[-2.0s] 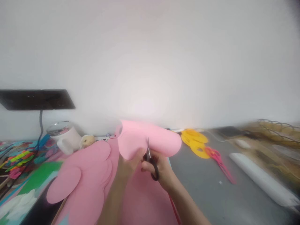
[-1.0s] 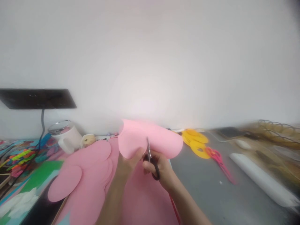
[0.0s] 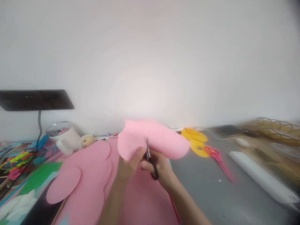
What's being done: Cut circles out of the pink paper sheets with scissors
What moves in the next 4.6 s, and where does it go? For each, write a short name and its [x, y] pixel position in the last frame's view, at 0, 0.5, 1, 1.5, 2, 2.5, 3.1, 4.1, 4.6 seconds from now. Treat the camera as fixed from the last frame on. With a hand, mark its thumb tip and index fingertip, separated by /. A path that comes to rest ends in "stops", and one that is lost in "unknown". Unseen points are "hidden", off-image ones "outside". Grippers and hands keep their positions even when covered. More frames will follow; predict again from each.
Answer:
left hand: [143, 147]/[141, 148] [143, 148]/[142, 150] [142, 148]/[140, 152] [143, 147]/[141, 151] [143, 148]/[141, 155] [142, 148]/[141, 152] [140, 147]/[138, 143] [143, 148]/[142, 144] [143, 150]/[141, 148]

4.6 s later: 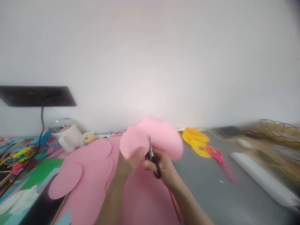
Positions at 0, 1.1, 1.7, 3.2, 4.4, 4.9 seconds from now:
left hand: [145, 148]/[143, 146] [143, 146]/[139, 145] [144, 147]/[139, 136] [140, 146]/[138, 147] [142, 147]/[142, 146] [142, 146]/[139, 146]

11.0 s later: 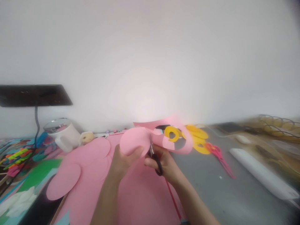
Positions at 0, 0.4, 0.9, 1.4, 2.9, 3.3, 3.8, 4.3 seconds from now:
pink paper sheet: [159, 137] [160, 136] [161, 138] [163, 138] [163, 140] stops
left hand: [143, 146]/[141, 144] [142, 145]/[141, 145] [142, 143]/[139, 143] [143, 146]/[139, 147] [143, 143]/[138, 148] [143, 145]/[135, 157] [144, 146]/[137, 155] [144, 146]/[137, 155]

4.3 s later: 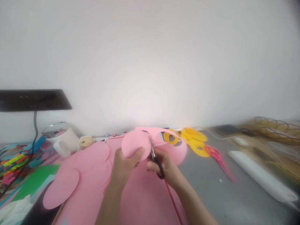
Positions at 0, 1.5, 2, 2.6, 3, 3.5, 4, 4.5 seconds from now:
pink paper sheet: [165, 144] [167, 146] [167, 146] [170, 151] [172, 152] stops
right hand: [144, 165]/[151, 163] [141, 165]/[146, 168] [142, 165]/[146, 163] [142, 167]/[151, 164] [143, 165]/[149, 164] stops

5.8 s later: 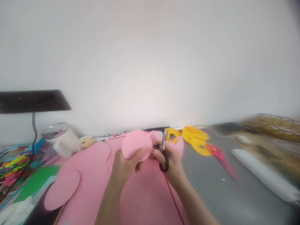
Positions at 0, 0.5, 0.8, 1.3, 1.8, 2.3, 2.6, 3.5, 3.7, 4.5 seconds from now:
black-handled scissors: [163, 150] [153, 159] stops
pink paper sheet: [173, 144] [168, 149] stops
left hand: [145, 151]/[140, 166] [141, 149]/[137, 166] [143, 148]/[138, 164] [144, 149]/[140, 163] [146, 148]/[141, 158] [144, 149]/[140, 162] [143, 148]/[138, 165] stops
right hand: [150, 150]/[152, 152] [146, 168]/[146, 163] [145, 168]/[145, 168] [144, 169]/[146, 166] [142, 168]/[148, 164] [144, 167]/[146, 167] [142, 168]/[148, 165] [142, 168]/[144, 163] [141, 170]/[145, 163] [141, 168]/[148, 164]

